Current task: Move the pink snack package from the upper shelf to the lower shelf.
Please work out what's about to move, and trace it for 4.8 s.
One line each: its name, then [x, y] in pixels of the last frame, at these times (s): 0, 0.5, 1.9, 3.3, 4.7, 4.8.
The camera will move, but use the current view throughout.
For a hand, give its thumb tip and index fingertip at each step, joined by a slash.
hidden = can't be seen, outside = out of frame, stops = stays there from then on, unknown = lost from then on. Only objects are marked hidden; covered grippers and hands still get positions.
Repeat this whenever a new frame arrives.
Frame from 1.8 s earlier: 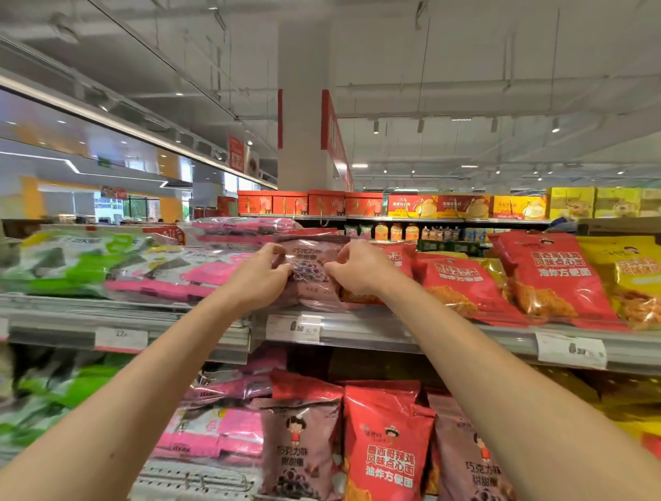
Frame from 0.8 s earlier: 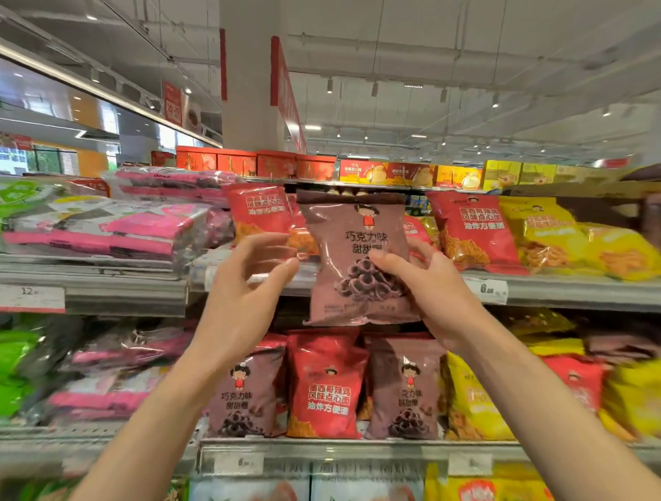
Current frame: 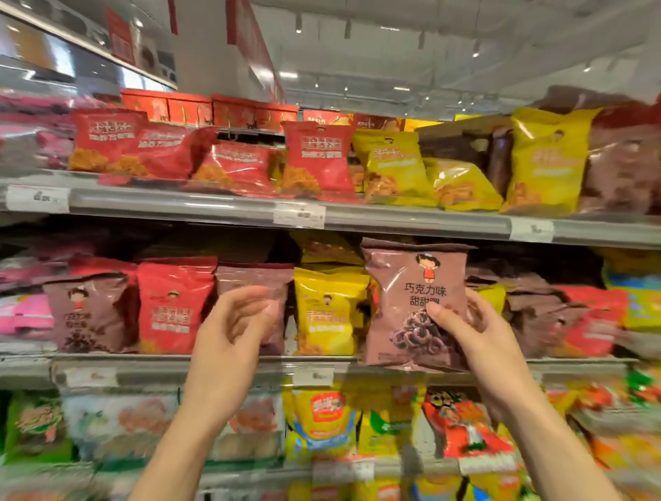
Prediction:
large mauve chocolate snack bag: [415, 305] [532, 300] [624, 190] [551, 166] [545, 171] [545, 171]
large yellow snack bag: [547, 160] [547, 160] [554, 164] [500, 153] [513, 175] [511, 188]
left hand: [273, 311]/[270, 295] [408, 281]/[402, 266] [554, 168]/[510, 148] [488, 148]/[458, 125] [498, 175]/[468, 152] [494, 190]/[467, 167]
right hand: [431, 312]/[439, 289] [563, 306]/[558, 283] [660, 186]/[651, 168] [574, 163]/[602, 124] [586, 184]/[591, 161] [590, 197]/[592, 184]

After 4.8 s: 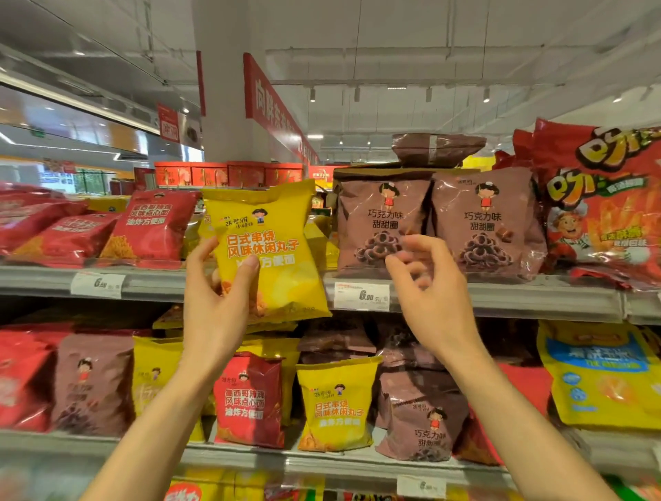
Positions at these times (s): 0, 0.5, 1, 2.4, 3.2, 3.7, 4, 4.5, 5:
large yellow snack bag: [265, 253] [184, 332] [70, 328] [59, 211] [153, 226] [167, 233] [158, 236] [142, 234] [142, 234]
large red noodle snack bag: [150, 227] [150, 227] [150, 227] [127, 218] [223, 220] [223, 222] [217, 221] [171, 237] [35, 317]
left hand: [251, 256]/[220, 232] [151, 346]/[128, 319] [9, 341]/[5, 309] [15, 201]/[6, 188] [124, 209]/[113, 176] [160, 234]/[175, 210] [146, 230]/[163, 210] [40, 250]/[46, 238] outside
right hand: [389, 258]/[398, 242] [333, 375]/[331, 369] [225, 380]/[226, 372] [115, 217]/[139, 215] [211, 213]/[253, 202] [216, 214]/[250, 202] [208, 215]/[246, 201] [164, 240]/[205, 218] [9, 332]/[81, 300]

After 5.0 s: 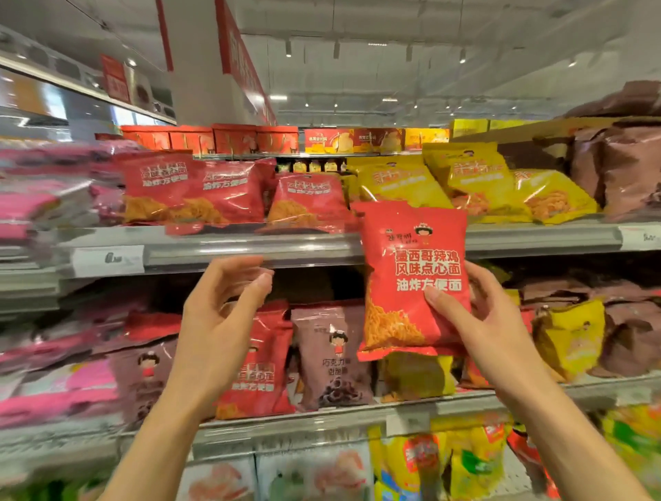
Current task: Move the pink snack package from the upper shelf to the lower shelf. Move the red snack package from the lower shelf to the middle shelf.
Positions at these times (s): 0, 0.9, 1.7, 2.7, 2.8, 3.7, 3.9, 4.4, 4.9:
large red noodle snack bag: [415, 281] [160, 180] [127, 191] [128, 190] [126, 192] [123, 198] stops
small mauve chocolate snack bag: [143, 380] [143, 380] [143, 380] [143, 380] [143, 380] [143, 380] [143, 380] [151, 380] [131, 371]
left hand: [265, 277]/[265, 264] [99, 184]/[113, 172] [106, 185]/[103, 166] [150, 207]/[158, 169] [149, 207]/[158, 169] [67, 394]/[63, 384] [71, 426]/[71, 416] [120, 389]/[122, 373] [91, 373]/[104, 362]
right hand: [431, 297]/[444, 261] [190, 184]/[228, 166] [176, 217]/[211, 183] [204, 207]/[217, 183] [202, 207]/[217, 183] [255, 382]/[255, 379] [247, 409]/[246, 409] [171, 382]/[207, 360] [146, 373]/[160, 376]

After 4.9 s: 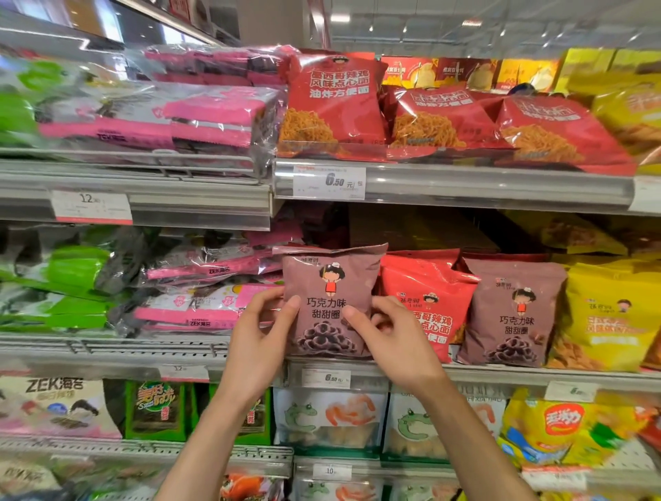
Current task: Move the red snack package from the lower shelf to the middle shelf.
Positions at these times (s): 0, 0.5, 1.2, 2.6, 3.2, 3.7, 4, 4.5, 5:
small mauve chocolate snack bag: [329, 302] [384, 365] outside outside outside outside outside outside outside
left hand: [293, 299]/[290, 289] [316, 357]/[320, 345] [486, 395]/[486, 387] outside outside outside outside outside outside
right hand: [346, 306]/[348, 310] [403, 373]/[402, 364] outside outside outside outside outside outside outside

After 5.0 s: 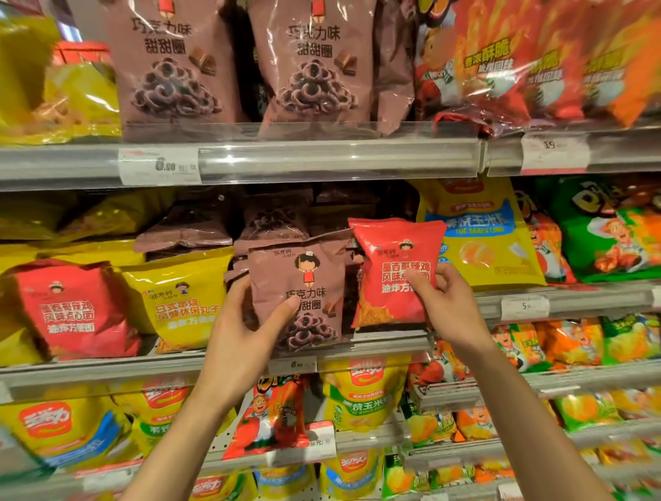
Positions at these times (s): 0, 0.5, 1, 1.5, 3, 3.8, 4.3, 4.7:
small mauve chocolate snack bag: [299, 294] [355, 290] [367, 295] [349, 297] stops
small red noodle snack bag: [396, 273] [446, 290] [428, 304] [390, 308] [144, 408] outside outside outside
left hand: [295, 300]/[275, 273] [355, 295]/[317, 270] [354, 292]/[336, 272] [288, 305]/[283, 269] outside outside outside outside
right hand: [410, 268]/[414, 267] [464, 286]/[471, 287] [441, 303]/[451, 296] [406, 302]/[412, 296] [158, 413]/[174, 401] outside outside outside

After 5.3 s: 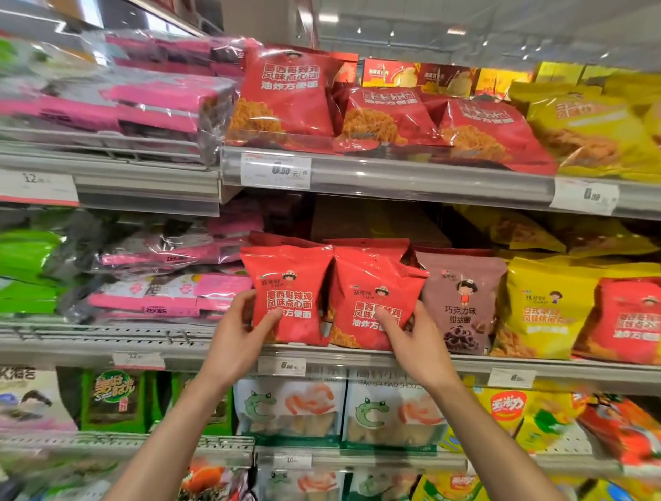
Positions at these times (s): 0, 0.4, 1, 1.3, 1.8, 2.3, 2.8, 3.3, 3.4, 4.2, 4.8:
small mauve chocolate snack bag: [461, 302] [461, 302] [461, 302] [461, 302] [462, 300] [484, 307] [535, 364] outside outside outside outside
left hand: [279, 311]/[264, 292] [289, 315]/[281, 297] [323, 325]/[320, 315] [410, 330]/[414, 316] [429, 329]/[426, 302] [417, 324]/[424, 311] [434, 352]/[437, 343] [607, 390]/[614, 386] [651, 393]/outside outside outside
right hand: [379, 307]/[390, 299] [376, 304]/[380, 298] [450, 323]/[452, 315] [493, 324]/[496, 315] [470, 317]/[479, 310] [510, 323]/[505, 319] [568, 391]/[561, 385] outside outside outside outside

